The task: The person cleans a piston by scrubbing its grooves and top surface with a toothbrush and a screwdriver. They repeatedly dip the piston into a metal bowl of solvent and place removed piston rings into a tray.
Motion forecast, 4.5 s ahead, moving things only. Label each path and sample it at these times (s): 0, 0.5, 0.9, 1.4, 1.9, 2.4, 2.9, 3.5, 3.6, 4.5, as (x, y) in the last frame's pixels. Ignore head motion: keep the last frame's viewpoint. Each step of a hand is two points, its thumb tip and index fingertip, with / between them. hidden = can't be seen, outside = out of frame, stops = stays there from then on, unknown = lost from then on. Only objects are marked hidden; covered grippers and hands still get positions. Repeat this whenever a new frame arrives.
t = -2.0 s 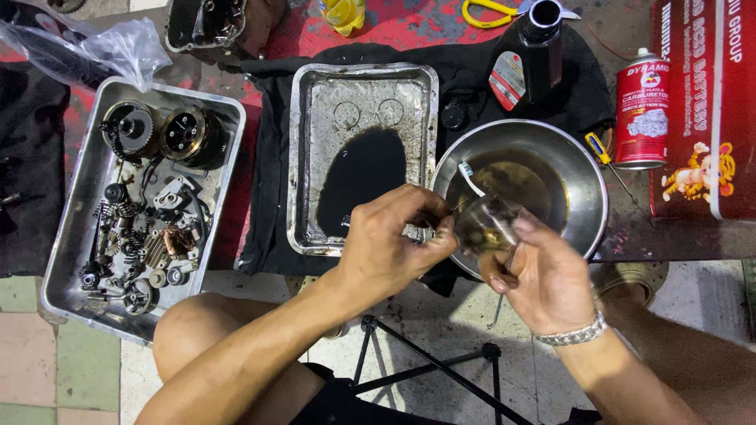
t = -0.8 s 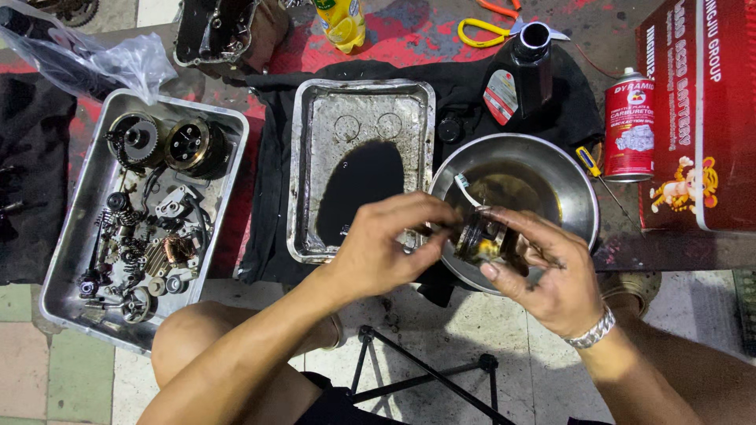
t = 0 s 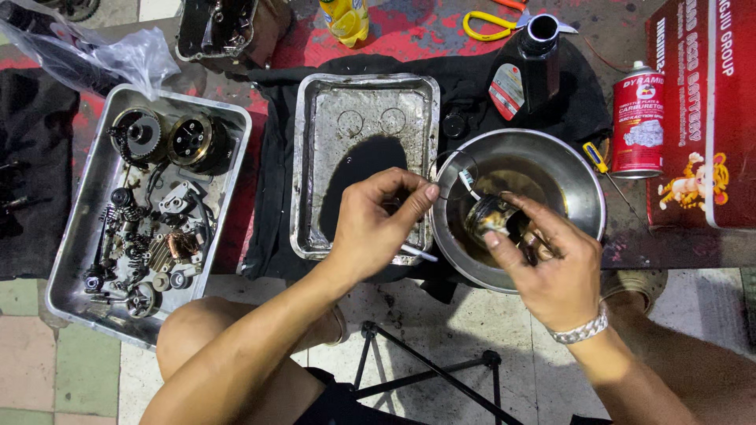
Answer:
oily metal piston: (494, 221) (498, 207) (498, 203) (492, 204) (479, 213) (468, 229) (481, 220) (481, 220) (486, 224) (513, 250)
thin metal pick tool: (542, 243) (535, 254) (530, 261) (528, 260) (513, 274) (504, 280) (510, 271) (512, 269) (516, 274) (535, 305)
thin piston ring: (455, 172) hidden hidden hidden (406, 129) stops
left hand: (435, 193)/(432, 195) (407, 172)/(410, 182) (375, 131)/(371, 139) (399, 137)/(394, 137) (421, 223)/(417, 199) (452, 264)/(465, 192) (389, 169)/(386, 152) (348, 131)/(340, 121) (345, 133)/(339, 126) (353, 152)/(354, 138)
right hand: (489, 236)/(512, 194) (518, 211)/(508, 202) (524, 203)/(510, 210) (517, 201)/(503, 208) (510, 207)/(491, 217) (501, 217)/(470, 231) (512, 209)/(481, 214) (514, 212)/(505, 228) (519, 213)/(507, 233) (533, 237)/(518, 249)

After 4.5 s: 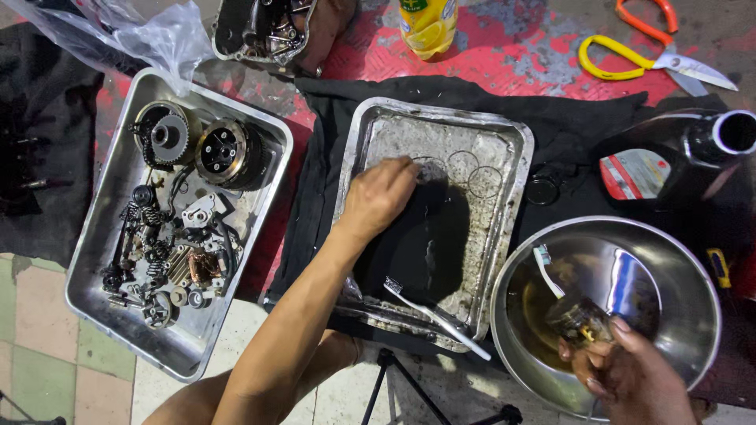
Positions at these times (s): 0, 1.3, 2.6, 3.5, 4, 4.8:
oily metal piston: (579, 322) (583, 333) (574, 309) (566, 358) (572, 371) (568, 369)
thin metal pick tool: (594, 399) hidden hidden (608, 394) (637, 391) (547, 396)
left hand: (411, 178)/(416, 163) (451, 176)/(452, 166) (439, 227)/(440, 208) (529, 412)/(560, 323) (529, 422)/(567, 329) (530, 414)/(567, 349)
right hand: (612, 321)/(583, 319) (618, 333)/(586, 329) (608, 314)/(584, 321) (605, 360)/(560, 324) (590, 396)/(575, 334) (562, 410)/(581, 330)

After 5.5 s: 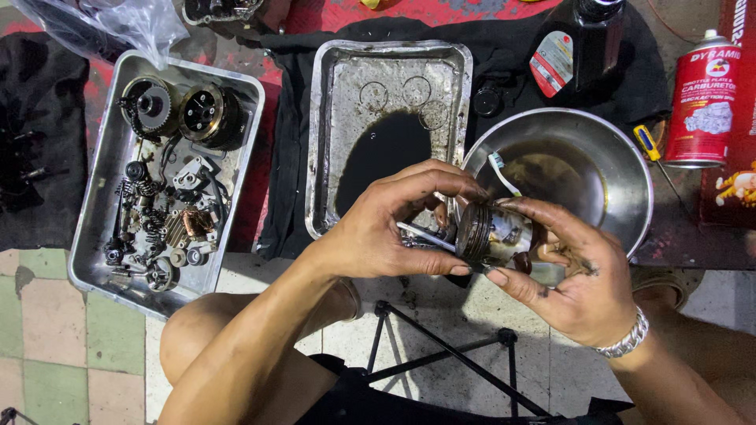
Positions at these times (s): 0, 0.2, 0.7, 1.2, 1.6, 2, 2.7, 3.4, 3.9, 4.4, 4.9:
oily metal piston: (495, 236) (493, 236) (489, 235) (485, 230) (492, 233) (492, 236) (474, 213) (476, 212) (471, 211) (474, 218) (475, 211)
thin metal pick tool: (484, 269) (485, 270) (485, 271) (488, 267) (489, 271) (490, 272) (508, 232) (503, 230) (581, 259) (564, 252) (558, 256)
left hand: (458, 276)/(475, 194) (459, 278)/(471, 197) (461, 279)/(477, 193) (464, 272)/(471, 197) (466, 277)/(479, 193) (463, 280)/(476, 198) (465, 249)/(464, 183) (465, 250)/(467, 184) (464, 243)/(468, 186) (473, 247)/(467, 193) (473, 241)/(465, 187)
right hand: (493, 279)/(512, 206) (492, 280)/(512, 206) (491, 274)/(509, 212) (497, 275)/(528, 185) (503, 269)/(510, 205) (500, 271)/(507, 207) (514, 242)/(527, 222) (515, 238)/(520, 219) (531, 242)/(504, 205) (519, 227)/(512, 202) (510, 236)/(511, 209)

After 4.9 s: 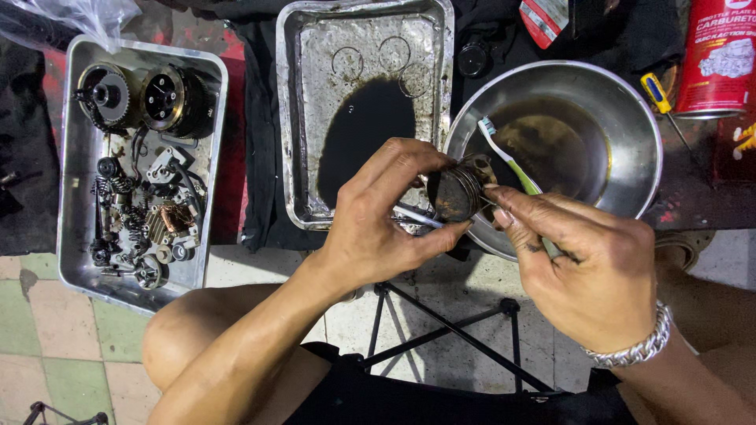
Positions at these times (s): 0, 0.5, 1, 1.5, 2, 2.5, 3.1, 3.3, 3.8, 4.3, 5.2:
oily metal piston: (461, 190) (458, 191) (457, 191) (462, 195) (483, 185) (483, 190) (489, 197) (488, 196) (486, 188) (475, 186) (490, 165)
thin metal pick tool: (555, 234) (569, 239) (564, 234) (561, 233) (511, 210) (555, 203) (560, 201) (553, 207) (544, 217) (526, 239) (532, 233)
thin piston ring: hidden hidden hidden hidden hidden hidden (441, 209) (442, 211) (444, 203) (444, 198) (403, 215)
left hand: (462, 223)/(447, 164) (455, 223)/(453, 166) (465, 219)/(444, 167) (469, 229)/(451, 171) (473, 229)/(458, 154) (463, 223)/(463, 164) (438, 213)/(456, 165) (444, 214)/(455, 168) (447, 201)/(450, 161) (442, 177)/(443, 161) (456, 220)/(438, 183)
right hand: (501, 214)/(500, 184) (502, 221)/(492, 180) (511, 208)/(486, 175) (509, 199)/(491, 169) (513, 196)/(514, 161) (487, 231)/(489, 165) (499, 230)/(495, 166) (504, 223)/(493, 167) (514, 194)/(486, 179) (519, 179)/(484, 188) (509, 177)/(498, 162)

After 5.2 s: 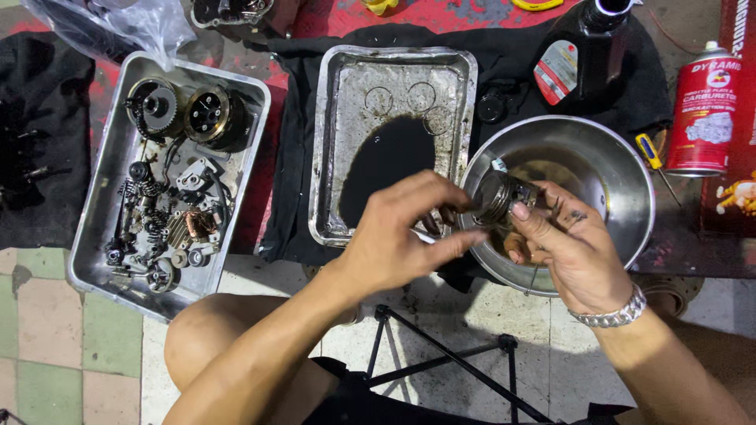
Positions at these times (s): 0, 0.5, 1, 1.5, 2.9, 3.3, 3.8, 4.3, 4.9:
oily metal piston: (503, 198) (499, 202) (506, 194) (500, 196) (478, 208) (480, 205) (494, 224) (489, 218) (494, 223)
thin metal pick tool: (539, 262) (548, 224) (547, 242) (538, 252) (522, 225) (519, 223) (556, 230) (560, 221) (553, 221)
thin piston ring: (470, 216) (459, 206) (423, 107) (439, 91) stops
left hand: (477, 241)/(463, 207) (457, 207)/(450, 194) (411, 114)/(408, 114) (441, 148)/(439, 134) (471, 245)/(465, 185) (470, 245)/(464, 179) (476, 262)/(474, 186) (477, 263)/(474, 191) (472, 272)/(467, 186)
right hand: (521, 210)/(510, 197) (493, 221)/(510, 187) (509, 204)/(516, 189) (508, 209)/(502, 190) (525, 231)/(531, 218) (528, 236)/(542, 212) (518, 237)/(510, 197) (512, 254)/(524, 188) (507, 258)/(513, 193)

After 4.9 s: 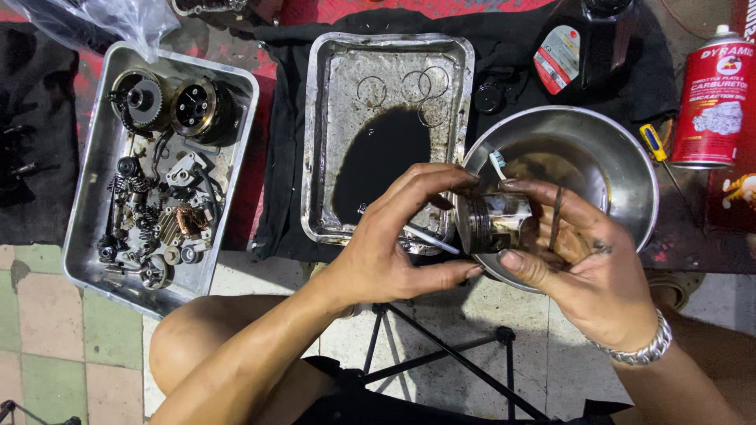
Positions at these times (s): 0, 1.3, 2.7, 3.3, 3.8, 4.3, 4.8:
oily metal piston: (493, 222) (489, 221) (491, 221) (488, 222) (485, 228) (475, 214) (486, 213)
thin metal pick tool: (555, 220) (555, 219) (547, 221) (551, 221) (552, 228) (596, 247) (604, 253)
left hand: (469, 275)/(464, 185) (468, 264)/(468, 188) (461, 261)/(460, 187) (464, 260)/(466, 187) (458, 262)/(460, 195) (452, 241)/(461, 190) (455, 244)/(466, 201)
right hand: (506, 258)/(513, 190) (501, 264)/(509, 191) (510, 254)/(513, 196) (502, 264)/(508, 193) (500, 265)/(503, 197) (524, 235)/(538, 220) (521, 241)/(533, 226)

